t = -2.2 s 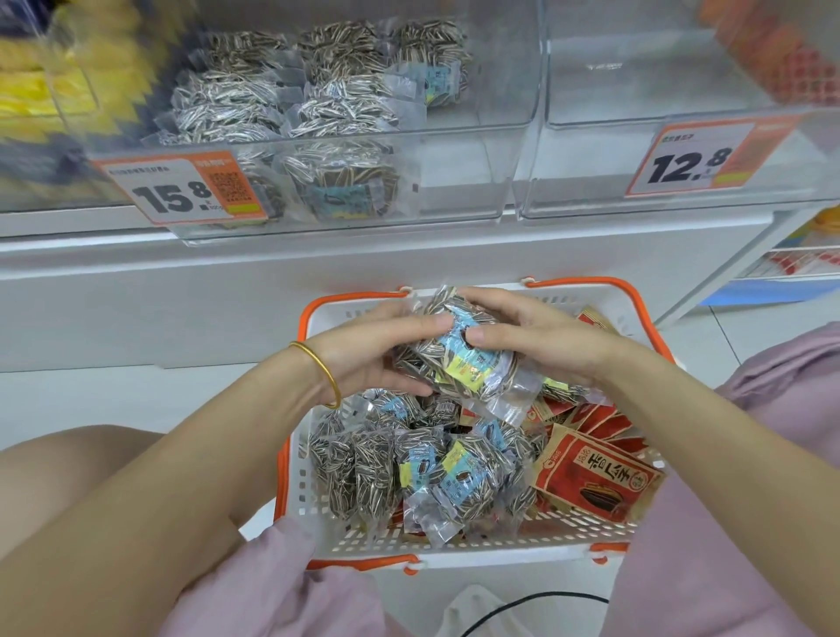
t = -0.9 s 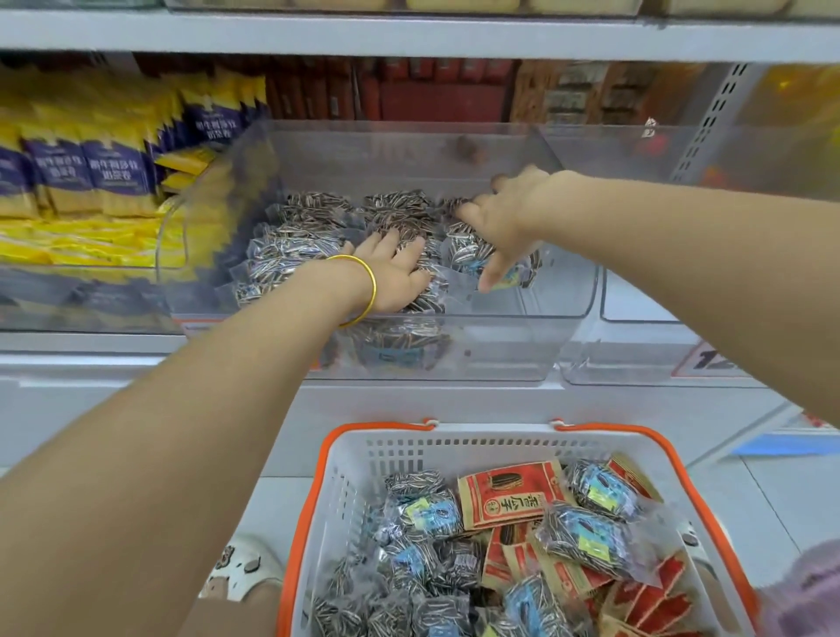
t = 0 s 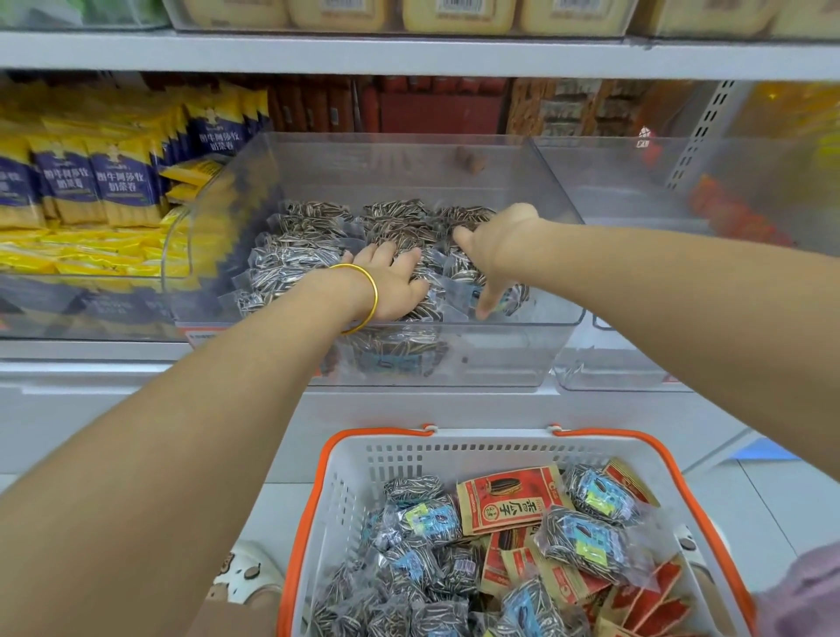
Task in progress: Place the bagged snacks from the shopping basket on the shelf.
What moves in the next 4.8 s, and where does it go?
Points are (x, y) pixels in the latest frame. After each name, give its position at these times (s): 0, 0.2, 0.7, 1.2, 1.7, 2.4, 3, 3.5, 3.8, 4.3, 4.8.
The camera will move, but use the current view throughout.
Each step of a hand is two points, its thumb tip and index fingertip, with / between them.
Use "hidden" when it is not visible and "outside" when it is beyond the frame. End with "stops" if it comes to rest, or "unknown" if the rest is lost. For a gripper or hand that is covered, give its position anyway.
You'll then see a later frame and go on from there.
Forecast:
clear sunflower seed bag with blue label: (587, 544) (587, 544) (587, 544) (587, 544) (568, 537) (575, 496) (535, 527) (534, 511) (544, 537) (557, 523) (521, 523)
clear sunflower seed bag with blue label: (602, 494) (602, 494) (602, 494) (602, 494) (602, 494) (578, 499) (557, 503) (534, 536) (513, 565) (468, 558) (486, 556)
left hand: (422, 277)/(413, 245) (420, 277)/(413, 245) (424, 278)/(415, 245) (484, 455)/(502, 442) (470, 506)/(477, 506) (487, 511)/(496, 513) (485, 511)/(496, 513) (466, 484)/(468, 468) (489, 493)/(488, 504) (427, 513)/(437, 505) (431, 518)/(429, 507)
right hand: (461, 318)/(453, 214) (491, 317)/(473, 225) (499, 295)/(488, 245) (568, 452)/(547, 449) (576, 595)/(548, 488) (562, 535)/(584, 482) (536, 576)/(531, 491) (529, 558)/(522, 487) (542, 614)/(502, 513) (540, 494)/(532, 503) (528, 516)/(515, 475)

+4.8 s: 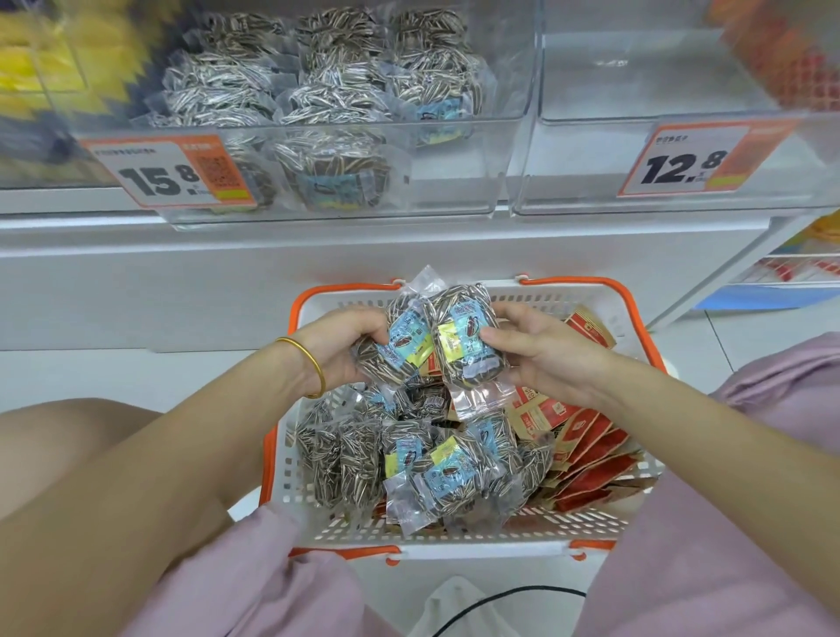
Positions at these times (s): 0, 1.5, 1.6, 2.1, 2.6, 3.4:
clear sunflower seed bag with blue label: (467, 341) (466, 311) (469, 255) (417, 27) (422, 112) (441, 152)
clear sunflower seed bag with blue label: (404, 338) (415, 310) (404, 240) (439, 45) (415, 78) (431, 107)
left hand: (385, 344)/(380, 331) (445, 292)/(443, 272) (445, 220)/(449, 214) (359, 123)/(364, 99) (362, 140)/(366, 103) (361, 134)/(363, 104)
right hand: (474, 336)/(469, 308) (470, 337)/(425, 294) (465, 300)/(417, 243) (412, 71)/outside (432, 165)/(391, 75) (420, 134)/(411, 96)

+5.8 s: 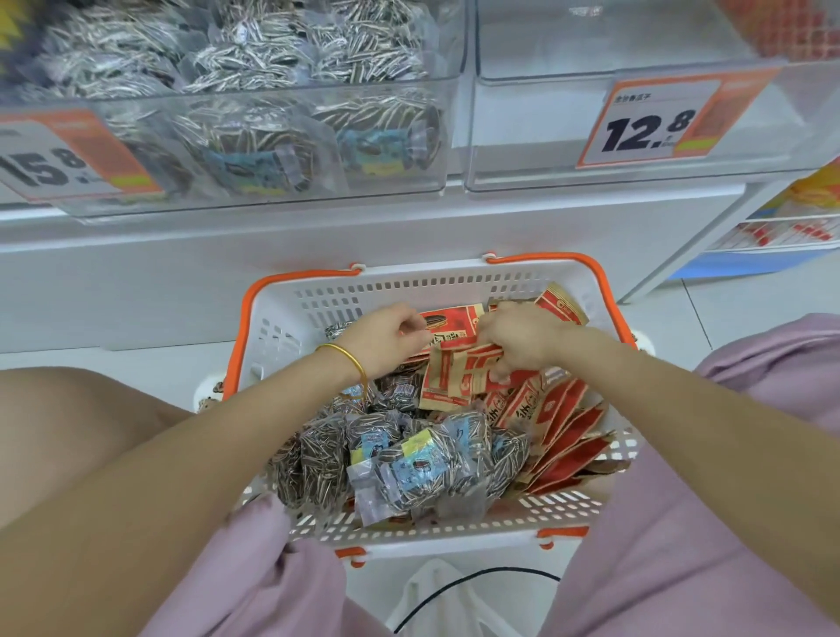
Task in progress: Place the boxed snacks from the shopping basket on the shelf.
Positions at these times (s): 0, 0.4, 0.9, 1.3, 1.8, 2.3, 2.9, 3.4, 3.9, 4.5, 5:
stack of red and tan seed packets: (453, 344) (442, 359) (486, 328) (508, 305) outside outside outside outside outside outside (500, 12)
left hand: (430, 327)/(426, 323) (446, 314)/(462, 353) (404, 310)/(444, 327) (532, 331)/(506, 262) outside outside outside outside outside outside (500, 257)/(531, 252)
right hand: (491, 382)/(481, 355) (459, 374)/(447, 347) (523, 309)/(483, 296) (510, 242)/(509, 247) outside outside outside outside outside outside (585, 262)/(577, 258)

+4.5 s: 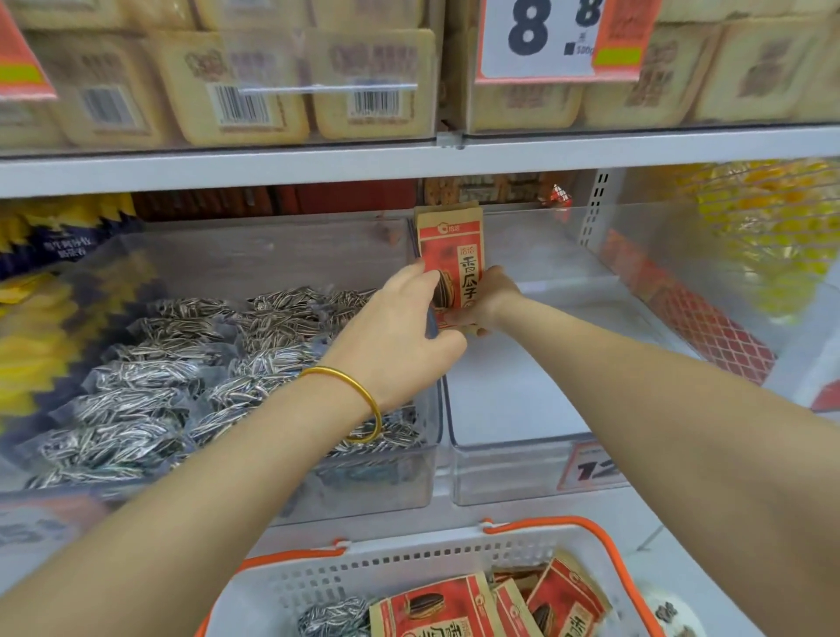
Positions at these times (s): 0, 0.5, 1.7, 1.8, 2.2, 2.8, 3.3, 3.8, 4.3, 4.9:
stack of red and tan seed packets: (451, 265) (468, 376) stops
stack of red and tan seed packets: (564, 598) (564, 598) outside outside (417, 615) (468, 597) outside (516, 286) (461, 299) (462, 292)
left hand: (464, 326)/(451, 278) outside outside outside outside/(440, 619) (411, 605)/(413, 582) outside/(517, 603) (482, 360)/(436, 284) (448, 376)/(434, 293) (457, 375)/(432, 286)
right hand: (436, 314)/(467, 291) outside (496, 588)/(488, 579) (534, 581)/(519, 567) outside outside/(519, 616) outside (493, 314)/(505, 296) (450, 324)/(478, 287) (451, 321)/(483, 313)

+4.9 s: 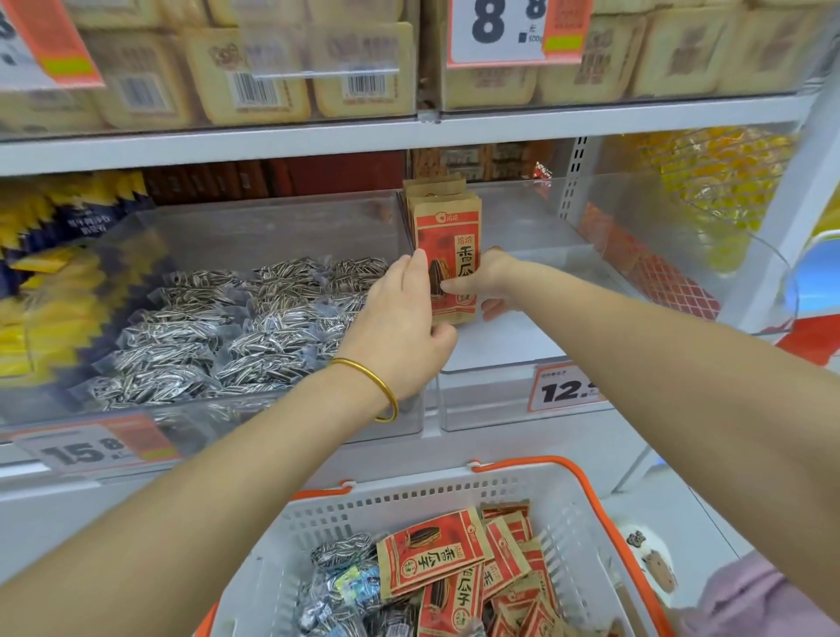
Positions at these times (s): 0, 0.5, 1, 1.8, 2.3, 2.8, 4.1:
stack of red and tan seed packets: (448, 257) (458, 326) stops
stack of red and tan seed packets: outside outside outside (499, 550) (448, 555) (455, 558) (449, 605)
left hand: (441, 319)/(419, 245) (464, 564)/(485, 548) (468, 606)/(486, 598) (440, 511)/(449, 555) (404, 552)/(401, 469) (389, 491)/(402, 472) (416, 529)/(403, 549)
right hand: (438, 282)/(467, 276) (551, 514)/(531, 500) outside (543, 582)/(544, 535) (478, 508)/(473, 462) (476, 583)/(465, 532) (475, 612)/(417, 576)

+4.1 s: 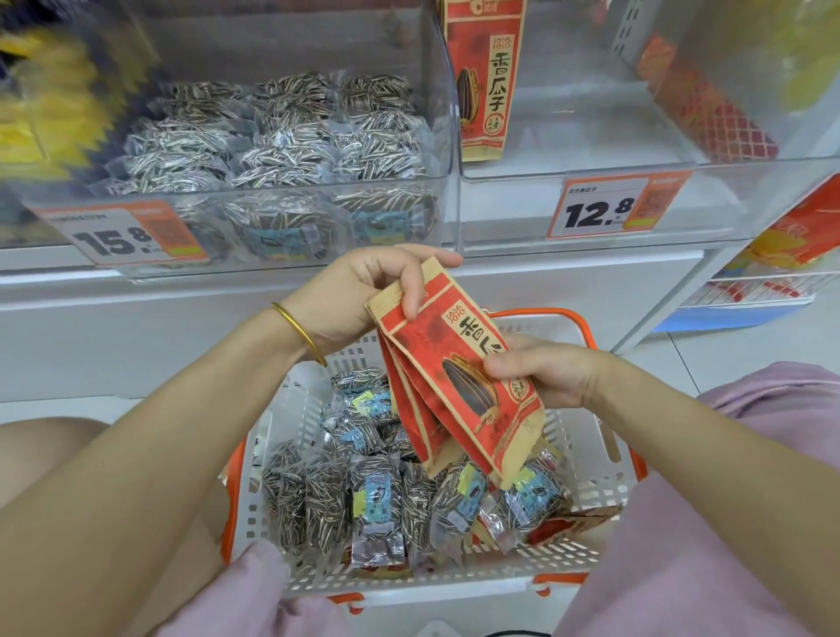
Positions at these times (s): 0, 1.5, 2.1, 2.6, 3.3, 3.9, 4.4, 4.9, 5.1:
stack of red and tan seed packets: (457, 374) (491, 88) (489, 94) (497, 125) stops
stack of red and tan seed packets: (439, 383) (439, 383) (439, 383) (455, 378) (458, 369) (474, 367) (582, 72) (485, 115) (484, 128)
left hand: (430, 319)/(419, 322) (470, 113)/(472, 78) (461, 102)/(466, 42) (445, 362)/(457, 364) (422, 355)/(435, 359) (500, 367)/(507, 334) outside/(569, 26) (472, 117)/(462, 73) (464, 126)/(466, 52)
right hand: (480, 372)/(428, 367) (479, 111)/(487, 134) (493, 104)/(538, 95) (520, 384)/(526, 387) (493, 354)/(500, 367) (530, 309)/(546, 316) (580, 121)/(570, 74) (486, 158)/(518, 85) (493, 174)/(522, 95)

